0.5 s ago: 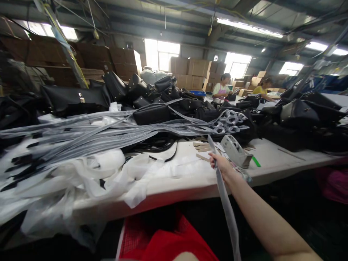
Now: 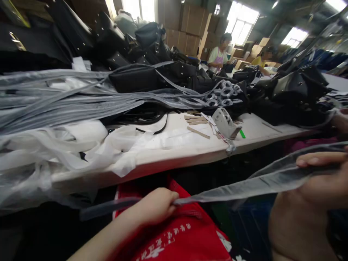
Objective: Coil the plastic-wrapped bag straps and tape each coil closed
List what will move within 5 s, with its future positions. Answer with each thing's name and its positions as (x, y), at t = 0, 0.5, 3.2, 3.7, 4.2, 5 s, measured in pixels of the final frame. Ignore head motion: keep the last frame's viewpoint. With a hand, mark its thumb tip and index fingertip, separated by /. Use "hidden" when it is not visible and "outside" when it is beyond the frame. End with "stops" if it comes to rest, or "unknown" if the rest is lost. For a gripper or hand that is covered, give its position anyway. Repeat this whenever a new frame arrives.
plastic-wrapped black bag strap: (239, 190) (137, 201) hidden hidden (176, 181) (183, 171)
left hand: (174, 207)/(172, 211) (192, 213)/(188, 211) unknown

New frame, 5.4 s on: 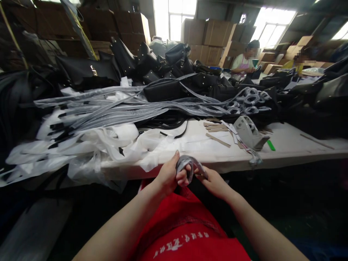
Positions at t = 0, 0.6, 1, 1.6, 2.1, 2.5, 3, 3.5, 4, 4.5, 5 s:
plastic-wrapped black bag strap: (189, 164) (196, 173) (189, 164) (195, 183) (199, 204) (201, 201) (199, 202) (200, 207) (197, 214) (204, 221) (205, 222)
brown and white paper strip: (218, 140) (218, 140) (218, 140) (218, 140) (218, 140) (215, 138) (209, 151) (208, 166) (208, 183) (207, 203) (207, 202)
left hand: (178, 150)/(191, 168) (198, 170)/(188, 184) (183, 150)/(192, 163) (187, 162)/(191, 166) (200, 190)/(204, 188) (199, 188)/(202, 198) (204, 191)/(203, 197) (203, 190)/(205, 198) (203, 195)/(205, 203) (209, 204)/(203, 212) (208, 210)/(208, 215)
right hand: (196, 179)/(193, 178) (202, 173)/(203, 180) (198, 162)/(187, 175) (195, 180)/(196, 186) (201, 195)/(206, 196) (218, 139)/(219, 140) (219, 155)/(220, 158) (213, 213)/(220, 218) (203, 212)/(204, 212) (208, 199)/(211, 203) (200, 200)/(202, 205)

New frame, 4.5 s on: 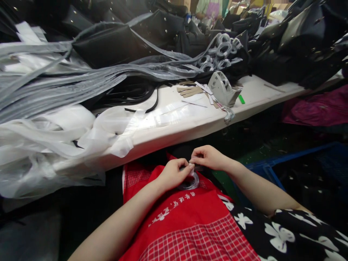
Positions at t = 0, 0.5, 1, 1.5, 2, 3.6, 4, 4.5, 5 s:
plastic-wrapped black bag strap: (190, 181) (191, 182) (190, 178) (191, 175) (185, 176) (187, 148) (176, 146) (172, 146) (172, 147)
brown and white paper strip: (191, 166) (191, 165) (189, 162) (190, 165) (187, 168) (186, 151) (178, 147) (174, 148) (170, 151)
left hand: (193, 166)/(189, 174) (192, 171)/(193, 175) (191, 165)/(189, 173) (194, 170)/(188, 165) (192, 171)/(189, 169) (186, 148)/(183, 147) (179, 149)/(175, 144) (174, 150)/(171, 146) (165, 150)/(169, 150)
right hand: (191, 162)/(194, 164) (184, 165)/(186, 169) (190, 160)/(190, 167) (189, 167)/(190, 168) (195, 170)/(184, 166) (233, 100)/(235, 103) (188, 142)/(190, 145) (176, 151)/(181, 154) (171, 154)/(172, 157)

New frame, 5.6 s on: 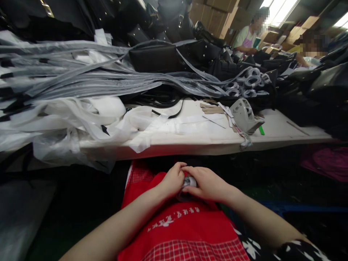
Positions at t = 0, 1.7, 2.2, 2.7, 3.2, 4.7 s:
plastic-wrapped black bag strap: hidden hidden hidden hidden (141, 77) (274, 195)
right hand: (185, 192)/(182, 173) (255, 88)/(252, 95) (210, 130)/(212, 135) (211, 134)/(212, 136) (213, 132)/(213, 137) unknown

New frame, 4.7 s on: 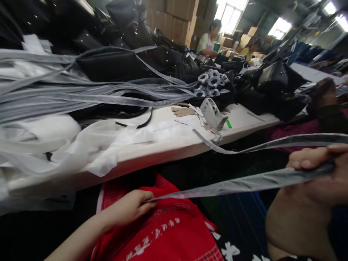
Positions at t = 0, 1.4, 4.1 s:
plastic-wrapped black bag strap: (239, 184) (168, 189) (161, 174)
left hand: (157, 203)/(148, 211) (159, 177)/(159, 187) (153, 157)/(160, 157)

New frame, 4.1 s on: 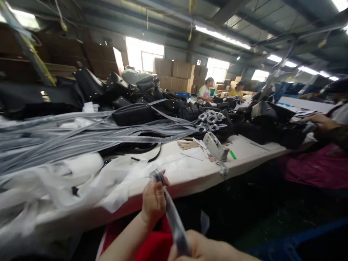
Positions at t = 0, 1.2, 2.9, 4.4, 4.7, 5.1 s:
plastic-wrapped black bag strap: (170, 207) (176, 189) (165, 184) (171, 211) (172, 236) (174, 231)
left hand: (163, 188)/(169, 189) (164, 181)/(171, 205) (168, 178)/(171, 180) (168, 192)/(173, 196) (175, 210)/(178, 219) (171, 215)/(176, 222)
right hand: (175, 254)/outside (191, 196)/(189, 193) unknown

